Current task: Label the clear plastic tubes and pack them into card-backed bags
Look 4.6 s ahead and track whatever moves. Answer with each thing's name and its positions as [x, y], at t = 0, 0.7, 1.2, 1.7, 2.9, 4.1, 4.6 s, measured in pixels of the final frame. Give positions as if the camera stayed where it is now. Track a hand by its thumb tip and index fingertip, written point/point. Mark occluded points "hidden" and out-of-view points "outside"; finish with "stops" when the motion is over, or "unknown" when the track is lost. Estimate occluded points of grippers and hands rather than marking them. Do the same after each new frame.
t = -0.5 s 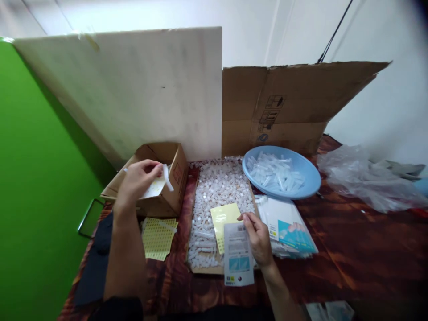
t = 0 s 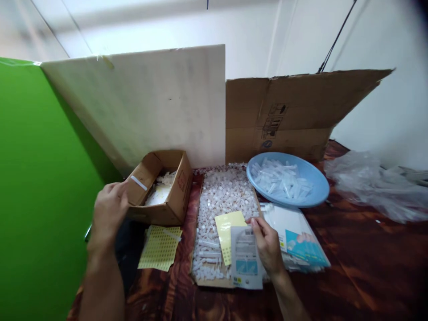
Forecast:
card-backed bag with white and teal print: [246, 257] [231, 237] [232, 224] [233, 233] [238, 240] [263, 253] [276, 224]
left hand: [133, 193]/[139, 190] [230, 232]/[235, 225] [225, 229]/[226, 228] [227, 251]/[224, 257] [230, 261]/[224, 269] [274, 281]/[253, 250] [287, 243]/[273, 232]
right hand: [253, 221]/[248, 225] [244, 219]/[244, 215] [246, 228]/[246, 229] [250, 246]/[252, 250] [251, 249]/[250, 247] [276, 279]/[275, 274] [291, 238]/[290, 243]

